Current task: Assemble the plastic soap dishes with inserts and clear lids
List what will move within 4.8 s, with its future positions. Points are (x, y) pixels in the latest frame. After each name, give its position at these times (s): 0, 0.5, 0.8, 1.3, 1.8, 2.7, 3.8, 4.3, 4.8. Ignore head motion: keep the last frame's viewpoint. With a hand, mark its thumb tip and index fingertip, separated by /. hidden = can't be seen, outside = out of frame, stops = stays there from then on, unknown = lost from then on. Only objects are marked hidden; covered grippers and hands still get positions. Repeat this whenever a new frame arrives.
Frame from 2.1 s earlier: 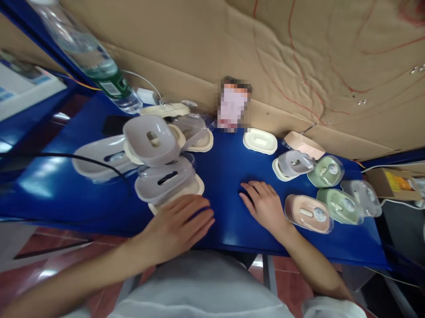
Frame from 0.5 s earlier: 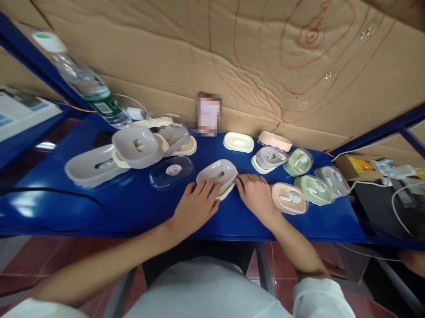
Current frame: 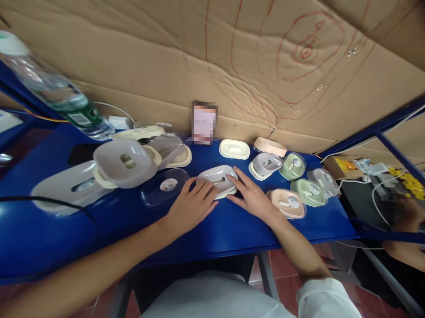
gray slotted soap dish insert: (218, 180) (216, 177) (216, 180) (216, 186) (211, 194) (214, 194) (214, 187) (215, 183) (212, 180)
clear lid with sticker: (165, 187) (165, 187) (165, 187) (165, 187) (145, 207) (212, 187) (215, 181) (216, 178) (214, 178)
left hand: (214, 198)/(216, 191) (203, 191)/(212, 187) (207, 193)/(213, 189) (200, 199)/(205, 188) (149, 232)/(148, 212) (202, 204)/(207, 188) (200, 194)/(210, 183) (205, 191)/(216, 177) (204, 192)/(214, 177)
right hand: (229, 196)/(226, 175) (228, 193)/(227, 181) (231, 193)/(223, 181) (228, 197)/(219, 186) (223, 207)/(212, 196) (221, 202)/(215, 185) (221, 199)/(216, 184) (224, 196)/(221, 176) (225, 195)/(220, 178)

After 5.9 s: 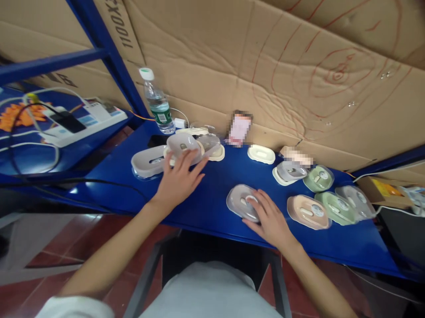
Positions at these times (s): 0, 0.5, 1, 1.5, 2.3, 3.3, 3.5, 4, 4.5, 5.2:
gray slotted soap dish insert: (244, 202) (305, 247) (341, 239) stops
clear lid with sticker: (245, 201) (307, 246) (343, 237) stops
gray slotted soap dish insert: (183, 148) (200, 155) (220, 190) (209, 189) (235, 181) (254, 169) (244, 172) (237, 179) stops
cream soap dish base: (170, 156) (170, 156) (170, 156) (170, 156) (186, 155) (228, 173) (228, 176) (234, 183) hidden hidden
gray slotted soap dish insert: (209, 144) (209, 144) (209, 144) (209, 144) (209, 144) (209, 144) (209, 144) (209, 144) (207, 144) (234, 153)
left hand: (202, 174)/(210, 158) (196, 181)/(208, 167) (208, 209)/(215, 205) (209, 202)/(200, 198) (213, 159)/(217, 148) (229, 199)/(251, 188) (217, 190)/(233, 160) (229, 192)/(238, 171) (213, 159)/(214, 148) (227, 167)/(239, 162)
right hand: (246, 218)/(247, 199) (310, 266)/(316, 246) (320, 250)/(332, 236) (293, 215)/(292, 203) (241, 195)/(237, 185) (257, 178)/(254, 173) (246, 186)/(242, 180) (243, 192)/(237, 186) (244, 189)/(241, 178) (247, 190)/(247, 175)

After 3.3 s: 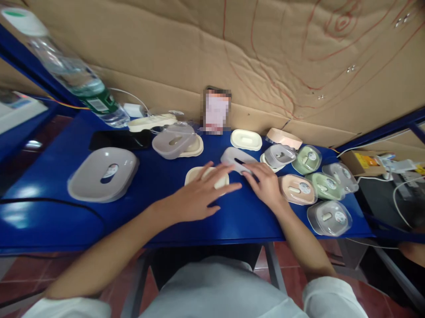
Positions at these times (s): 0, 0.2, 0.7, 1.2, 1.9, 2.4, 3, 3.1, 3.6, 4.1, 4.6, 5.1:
gray slotted soap dish insert: (239, 162) (228, 167) (221, 174) (220, 172) (218, 177) stops
cream soap dish base: (206, 178) (207, 180) (216, 187) hidden hidden hidden hidden hidden hidden hidden hidden hidden
gray slotted soap dish insert: (174, 141) (174, 141) (174, 141) (172, 140) (209, 150) (185, 146) (194, 149) (189, 150) (179, 153) (170, 163) (170, 166) (190, 160)
left hand: (213, 200)/(237, 186) (199, 192)/(213, 155) (214, 191)/(221, 165) (188, 156)/(186, 140) (205, 166)/(219, 157) (194, 161)/(201, 153) (197, 153)/(194, 147) (187, 148)/(187, 144) (165, 145)/(174, 134) (174, 142)/(170, 135) (179, 140)/(178, 133) (180, 144)/(181, 126)
right hand: (244, 173)/(240, 166) (232, 183)/(227, 175) (229, 190)/(221, 183) (230, 187)/(225, 174) (234, 188)/(231, 171) (239, 179)/(237, 163) (233, 187)/(228, 172) (234, 187)/(227, 172) (233, 189)/(226, 175) (233, 189)/(226, 176) (233, 188)/(226, 176) (231, 191)/(226, 177)

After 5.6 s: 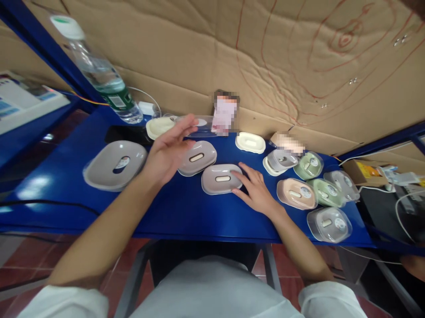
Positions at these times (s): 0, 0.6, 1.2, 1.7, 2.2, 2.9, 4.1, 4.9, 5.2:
gray slotted soap dish insert: (222, 178) (222, 172) (225, 177) (227, 179) (230, 184) (228, 181) (283, 220) (294, 217) (299, 219)
gray slotted soap dish insert: (197, 158) (197, 158) (197, 158) (197, 158) (197, 158) (197, 158) (210, 158) (207, 158) (205, 158)
clear lid with sticker: (203, 125) (223, 178) (225, 184) (228, 178) (230, 180) (229, 177) (285, 218) (296, 214) (300, 218)
left hand: (194, 143)/(196, 117) (225, 192)/(238, 164) (226, 189)/(227, 171) (226, 204)/(235, 164) (227, 201)/(233, 168) (222, 194)/(231, 165) (214, 171)/(218, 162) (219, 175)/(228, 167) (294, 247)/(307, 225)
right hand: (234, 189)/(234, 169) (245, 182)/(241, 165) (245, 185)/(233, 180) (235, 190)/(232, 169) (231, 202)/(231, 169) (232, 198)/(232, 168) (280, 239)/(285, 220) (309, 237)/(319, 221) (321, 232)/(336, 221)

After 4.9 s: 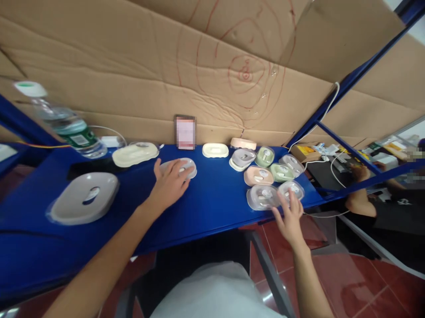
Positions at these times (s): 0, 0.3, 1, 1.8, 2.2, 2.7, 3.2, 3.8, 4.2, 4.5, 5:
gray slotted soap dish insert: (291, 193) (291, 193) (290, 193) (289, 193) (288, 196) (297, 186) (307, 176) (281, 149) stops
clear lid with sticker: (292, 191) (293, 191) (291, 191) (289, 191) (288, 194) (297, 185) (308, 175) (281, 147) stops
gray slotted soap dish insert: (263, 197) (267, 197) (207, 205) (209, 204) (209, 203) (210, 203) (207, 201) (209, 199) (209, 199) (209, 198) (202, 200)
clear lid with sticker: (264, 194) (267, 196) (207, 203) (209, 201) (209, 201) (210, 201) (207, 200) (208, 198) (209, 198) (209, 196) (201, 198)
pink slotted soap dish insert: (244, 144) (244, 144) (244, 144) (244, 144) (244, 144) (244, 144) (244, 144) (244, 144) (241, 143) (244, 137) (232, 164)
left hand: (192, 180)/(199, 171) (265, 218)/(268, 197) (206, 213)/(207, 202) (206, 213)/(208, 202) (206, 213)/(208, 203) (206, 214)/(209, 204) (205, 213)/(208, 202) (206, 213)/(208, 201) (206, 212)/(208, 201) (206, 213)/(208, 200) (199, 214)/(201, 201)
right hand: (276, 208)/(279, 193) (285, 201)/(294, 191) unknown

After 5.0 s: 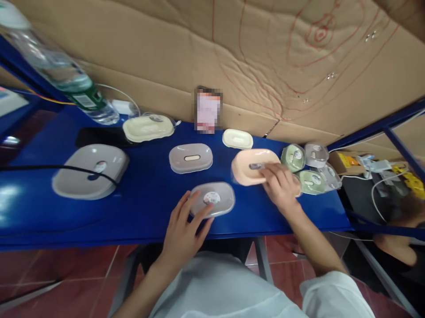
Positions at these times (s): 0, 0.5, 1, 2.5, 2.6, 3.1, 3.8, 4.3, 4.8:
gray slotted soap dish insert: (212, 201) (158, 201) (161, 201) (161, 201) (161, 201) (160, 199) (147, 199) (150, 198) (152, 199)
gray slotted soap dish insert: (191, 157) (191, 157) (191, 157) (191, 157) (191, 157) (188, 158) (204, 177) (281, 219) (316, 214)
clear lid with sticker: (212, 198) (157, 198) (161, 198) (161, 198) (161, 198) (161, 196) (147, 196) (149, 195) (151, 196)
pink slotted soap dish insert: (256, 166) (223, 199) (257, 173) (275, 157) stops
clear lid with sticker: (252, 172) (221, 206) (217, 208) (204, 173) (198, 177) (183, 158) (199, 175) (282, 218) (318, 212)
left hand: (207, 216)/(210, 205) (162, 218)/(158, 204) (209, 226)/(215, 212) (199, 181)/(200, 169) (194, 183)/(194, 171) (171, 208)/(168, 189) (160, 206)/(151, 194) (161, 206)/(151, 192) (158, 206)/(151, 190)
right hand: (265, 175)/(260, 169) (228, 212)/(223, 202) (262, 194)/(259, 183) (238, 183)/(235, 162) (214, 186)/(206, 162) (200, 167)/(189, 152) (214, 190)/(208, 174) (283, 234)/(291, 222) (308, 220)/(328, 211)

